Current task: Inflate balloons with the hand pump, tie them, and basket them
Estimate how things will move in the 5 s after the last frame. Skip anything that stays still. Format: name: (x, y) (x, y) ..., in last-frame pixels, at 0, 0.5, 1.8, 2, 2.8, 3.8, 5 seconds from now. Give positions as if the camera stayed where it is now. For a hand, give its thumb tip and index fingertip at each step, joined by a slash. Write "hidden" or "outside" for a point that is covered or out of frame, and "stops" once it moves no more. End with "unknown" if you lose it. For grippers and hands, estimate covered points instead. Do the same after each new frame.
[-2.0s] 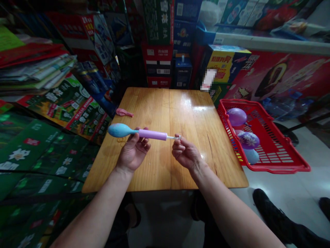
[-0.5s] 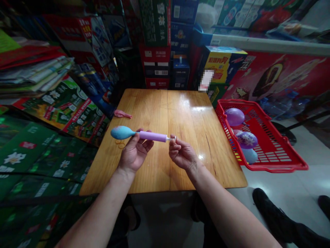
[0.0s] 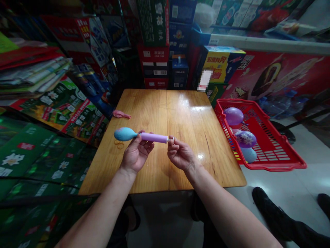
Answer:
light blue balloon: (125, 134) (124, 134) (122, 134) (108, 132) (123, 136) (109, 133) (118, 135)
purple hand pump: (154, 138) (155, 138) (154, 138) (142, 132) (156, 139) (146, 134) (153, 138)
left hand: (141, 135)/(144, 131) (141, 136)/(144, 131) (139, 135)/(143, 131) (130, 132)/(134, 128) (140, 136)/(144, 131) (132, 134)/(136, 130) (136, 135)/(140, 128)
right hand: (173, 139)/(172, 137) (172, 139)/(172, 137) (173, 139)/(173, 137) (179, 136)/(179, 134) (175, 140)/(174, 137) stops

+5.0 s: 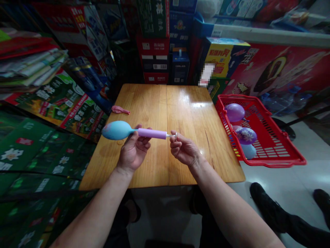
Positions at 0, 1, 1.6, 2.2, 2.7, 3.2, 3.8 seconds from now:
light blue balloon: (117, 130) (109, 128) (112, 128) (110, 128) (119, 129) stops
purple hand pump: (153, 134) (143, 130) (148, 131) (144, 130) (151, 134) stops
right hand: (176, 134)/(175, 131) (177, 133)/(177, 131) (179, 132)/(179, 130) (178, 132)/(178, 130) (174, 134)/(173, 132) (171, 136)/(171, 134) (170, 137)/(170, 134)

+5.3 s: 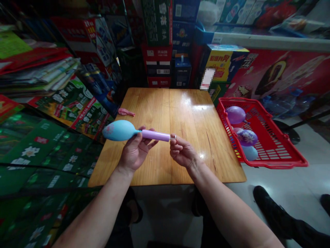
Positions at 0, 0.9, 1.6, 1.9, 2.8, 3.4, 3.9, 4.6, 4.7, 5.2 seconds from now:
light blue balloon: (119, 130) (118, 129) (112, 128) (123, 130) (123, 131) (123, 130) (116, 129) (123, 130) (122, 129) (120, 127)
purple hand pump: (156, 136) (152, 133) (147, 131) (156, 135) (158, 136) (157, 137) (151, 133) (157, 136) (156, 135) (153, 134)
left hand: (137, 132)/(140, 126) (136, 130)/(140, 126) (136, 131)/(139, 127) (141, 133)/(145, 129) (140, 133)/(143, 128) (143, 133)/(146, 130) (137, 131)/(140, 127) (143, 134)/(145, 129) stops

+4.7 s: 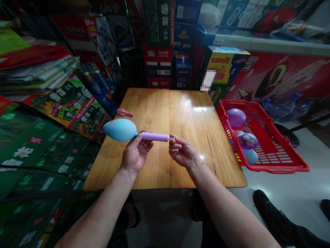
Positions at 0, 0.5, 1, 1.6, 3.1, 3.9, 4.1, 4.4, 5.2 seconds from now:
light blue balloon: (120, 130) (118, 128) (116, 127) (116, 129) (97, 129) (116, 131) (116, 127) (116, 131) (118, 129)
purple hand pump: (155, 137) (152, 137) (153, 136) (152, 138) (139, 132) (154, 137) stops
left hand: (142, 135)/(145, 131) (140, 134)/(143, 130) (136, 133)/(139, 128) (136, 134)/(140, 130) (128, 132)/(133, 127) (140, 136)/(144, 131) stops

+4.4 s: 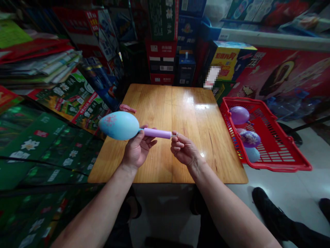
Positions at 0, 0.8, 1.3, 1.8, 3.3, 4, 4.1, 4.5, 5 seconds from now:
left hand: (143, 131)/(147, 125) (141, 130)/(144, 126) (142, 131)/(146, 126) (143, 131)/(146, 127) (136, 129)/(141, 125) (142, 132)/(145, 127) (138, 130)/(142, 126) (142, 132)/(146, 127) (141, 132)/(144, 128)

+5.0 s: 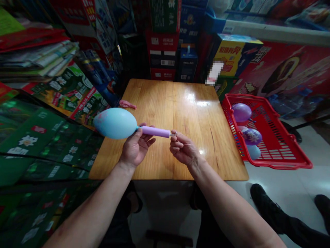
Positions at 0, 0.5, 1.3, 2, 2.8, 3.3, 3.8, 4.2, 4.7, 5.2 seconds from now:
light blue balloon: (115, 123) (119, 126) (109, 120) (114, 122) (121, 121) (118, 120) (117, 122) (108, 119) (101, 121) (97, 120)
purple hand pump: (156, 132) (159, 133) (150, 129) (155, 131) (157, 131) (156, 130) (156, 131) (149, 127) (145, 126) (143, 127)
left hand: (142, 129)/(146, 124) (142, 130)/(145, 125) (135, 126)/(139, 123) (138, 127)/(141, 123) (144, 129)/(147, 125) (142, 129)/(146, 125) (143, 129)/(146, 125) (136, 126)/(139, 123) (133, 125)/(136, 122) (131, 125)/(135, 122)
right hand: (175, 133)/(174, 131) (177, 132)/(176, 131) (180, 131)/(179, 130) (179, 131)/(178, 130) (175, 132)/(175, 131) (174, 132)/(173, 131) (174, 132)/(174, 131) (180, 128)/(181, 127) stops

